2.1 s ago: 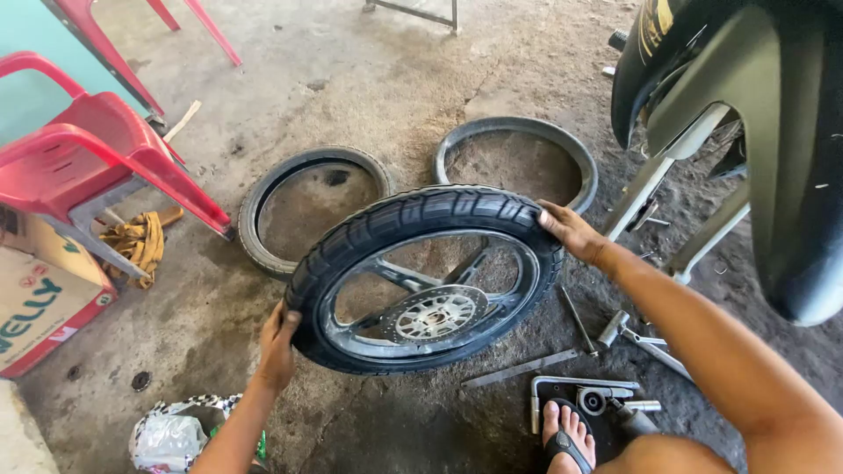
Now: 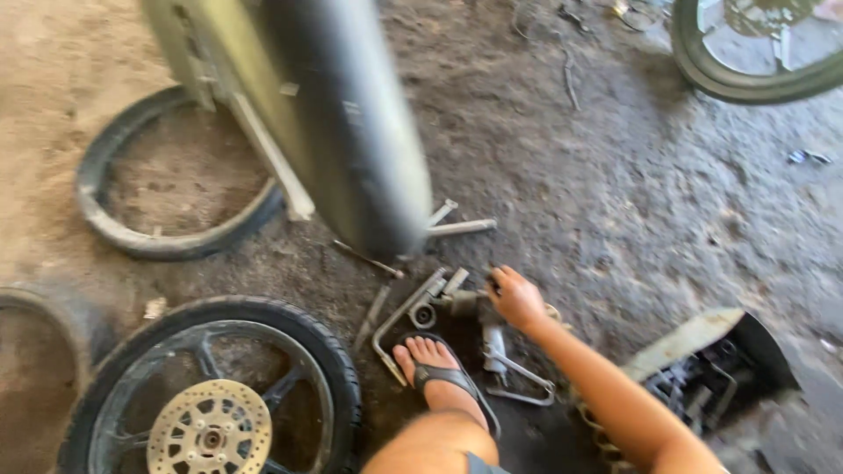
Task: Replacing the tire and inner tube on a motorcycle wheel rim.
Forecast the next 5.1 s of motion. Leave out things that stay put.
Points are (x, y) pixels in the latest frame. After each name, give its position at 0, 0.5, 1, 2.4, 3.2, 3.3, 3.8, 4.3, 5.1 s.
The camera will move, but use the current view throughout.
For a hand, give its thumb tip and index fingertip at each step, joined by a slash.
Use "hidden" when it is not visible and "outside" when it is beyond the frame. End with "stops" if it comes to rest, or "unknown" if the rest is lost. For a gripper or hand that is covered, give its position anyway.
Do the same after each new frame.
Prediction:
motorcycle wheel with black tire and brake disc: (211, 428) (211, 428) (235, 472) (236, 473) outside outside outside outside outside
right hand: (485, 288)/(490, 281) (513, 403)/(507, 391) (468, 379)/(446, 361) outside outside outside outside outside outside

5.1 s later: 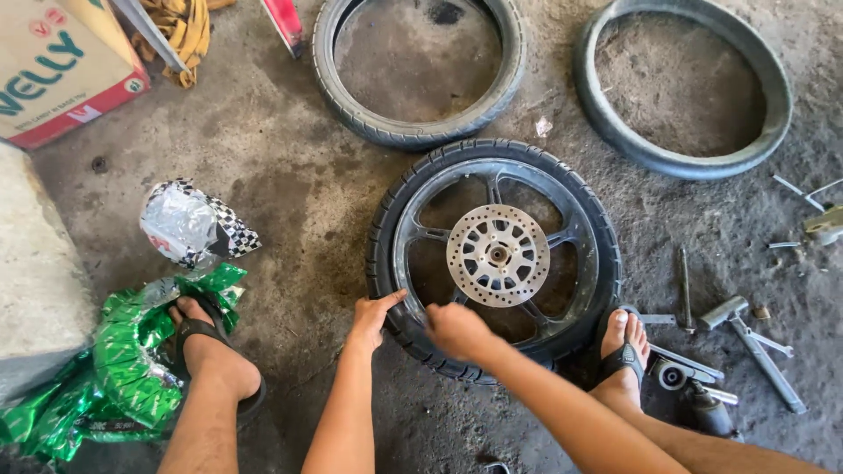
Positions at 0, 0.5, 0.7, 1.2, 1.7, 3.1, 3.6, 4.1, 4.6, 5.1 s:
motorcycle wheel with black tire and brake disc: (497, 259) (481, 252) (477, 254) (498, 258) (500, 256) (495, 260) (495, 259) (494, 263) (497, 262) (493, 253)
small metal tire lever: (429, 321) (438, 313) (433, 313) (423, 298) (420, 294) (429, 273) (470, 237) (511, 202) (550, 168) (446, 317)
left hand: (404, 293)/(399, 293) (408, 301)/(368, 308) (392, 281)/(356, 282) (402, 272)/(379, 275) (417, 289)/(403, 304) (405, 290)/(403, 299) (380, 243)/(372, 274) (385, 251)/(378, 278) (377, 250)/(365, 271) (374, 267)/(365, 281)
right hand: (429, 325)/(439, 321) (449, 321)/(445, 314) (437, 319)/(429, 308) (431, 303)/(422, 296) (426, 301)/(429, 298) (435, 285)/(450, 288) (419, 158)/(422, 158) (553, 141)/(556, 140) (567, 187)/(560, 191) (452, 318)/(443, 310)

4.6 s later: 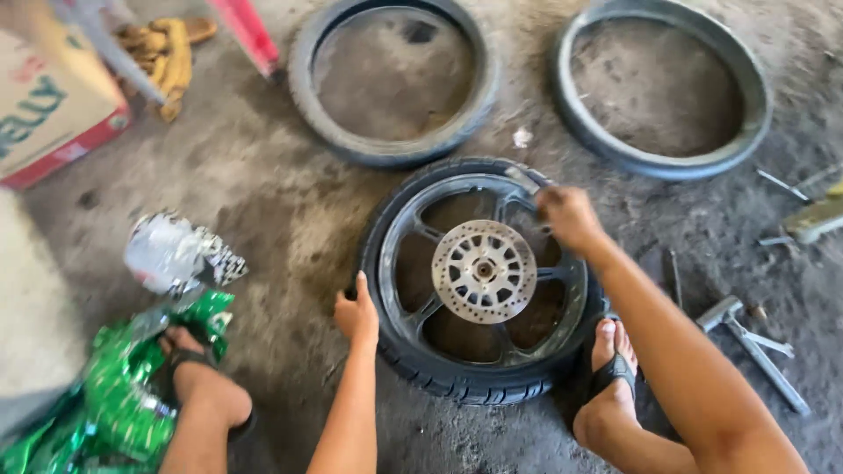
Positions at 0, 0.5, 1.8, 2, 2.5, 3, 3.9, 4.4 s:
small metal tire lever: (527, 183) (433, 337) (429, 332) (427, 352) (419, 358) (423, 352) (477, 340) (405, 300)
left hand: (361, 273)/(350, 294) (357, 292)/(350, 305) (381, 301)/(368, 316) (382, 302)/(369, 317) (382, 302)/(370, 315) (379, 299)/(375, 314) (409, 309)/(351, 282) (403, 308)/(345, 284)
right hand: (545, 201)/(538, 205) (439, 338)/(430, 330) (426, 332)/(435, 337) (426, 339)/(426, 360) (418, 368)/(430, 364) (425, 365)/(435, 360) (486, 355)/(481, 334) (407, 301)/(406, 296)

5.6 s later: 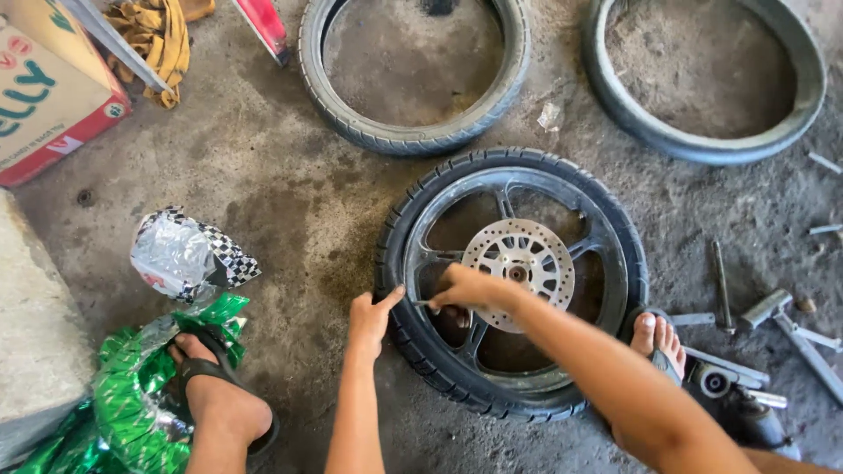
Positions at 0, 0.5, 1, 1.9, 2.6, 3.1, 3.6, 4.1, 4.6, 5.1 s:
motorcycle wheel with black tire and brake disc: (514, 280) (513, 279) (513, 279) (500, 282) (493, 285) (491, 284) (499, 281) (501, 280) (497, 281) (504, 276)
small metal tire lever: (427, 304) (404, 320) (392, 337) hidden hidden (464, 279) (419, 328) (418, 328) (403, 320) (421, 340)
left hand: (401, 289)/(390, 298) (398, 287)/(391, 291) (400, 292)/(391, 297) (382, 289)/(367, 306) (380, 287)/(362, 303) (398, 306)/(352, 302) (427, 329)/(360, 320) (431, 335)/(363, 319) (386, 310)/(353, 312) (396, 314)/(370, 311)
right hand: (433, 308)/(437, 315) (405, 317)/(405, 327) (404, 359)/(414, 349) (465, 146)/(467, 145) (628, 221)/(636, 211) (464, 287)/(462, 276) (426, 331)/(419, 324) (423, 329)/(418, 325) (428, 325)/(422, 321) (416, 339)/(412, 353)

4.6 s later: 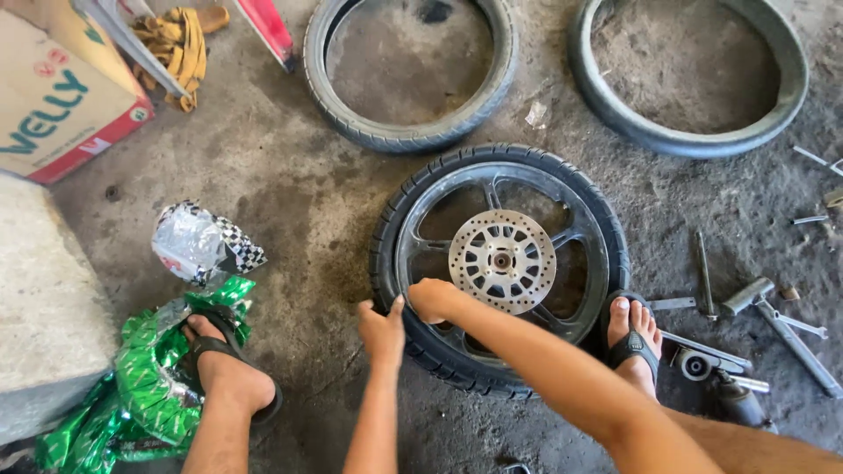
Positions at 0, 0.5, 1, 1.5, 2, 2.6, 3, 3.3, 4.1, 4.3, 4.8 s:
small metal tire lever: (411, 304) (428, 322) (415, 329) (406, 325) (416, 343) (445, 329) stops
left hand: (395, 294)/(364, 297) (404, 298)/(380, 296) (401, 303)/(391, 302) (400, 301)/(388, 299) (401, 297)/(383, 294) (454, 329)/(386, 330) (457, 332)/(388, 327) (459, 333)/(389, 327) (458, 334)/(389, 326) (462, 333)/(390, 325) (411, 313)/(394, 321)
right hand: (434, 308)/(429, 305) (423, 321)/(419, 333) (413, 334)/(420, 334) (395, 337)/(408, 335) (431, 354)/(442, 351) (453, 331)/(447, 327) (452, 333)/(448, 327) (452, 334)/(448, 328) (448, 337)/(444, 329) (445, 334)/(443, 330) (457, 330)/(456, 330)

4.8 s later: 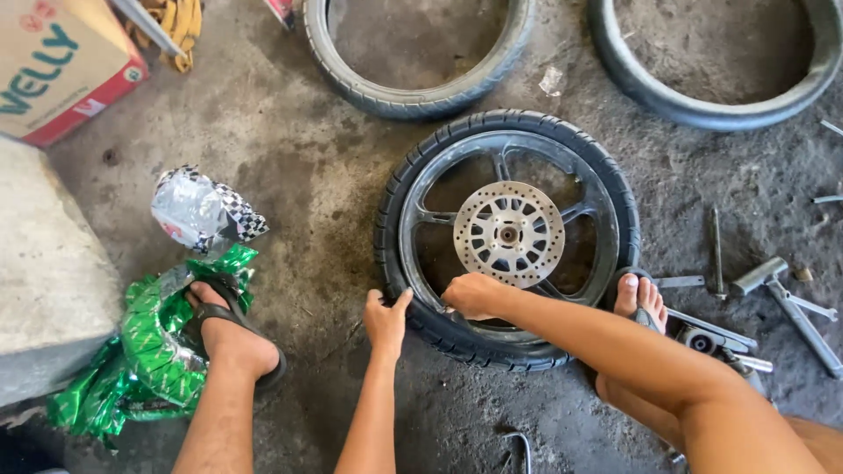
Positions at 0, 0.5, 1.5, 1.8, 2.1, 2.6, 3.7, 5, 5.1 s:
motorcycle wheel with black tire and brake disc: (507, 238) (508, 241) (502, 239) (502, 238) (504, 237) (502, 236) (553, 279) (642, 304) (636, 297)
small metal tire lever: (449, 309) (445, 314) (437, 323) (435, 322) (425, 336) hidden hidden hidden hidden
left hand: (409, 292)/(392, 300) (413, 297)/(393, 301) (409, 291)/(381, 287) (411, 289)/(382, 288) (410, 287)/(386, 286) (411, 293)/(393, 310) (599, 204)/(567, 72) (591, 319)/(599, 222) (583, 310)/(591, 218)
right hand: (456, 309)/(455, 309) (449, 318)/(448, 312) (433, 323)/(443, 329) (432, 324)/(443, 329) (426, 349)/(428, 344) (443, 402)/(453, 399) (453, 344)/(451, 309) (654, 316)/(605, 219) (649, 303)/(609, 225)

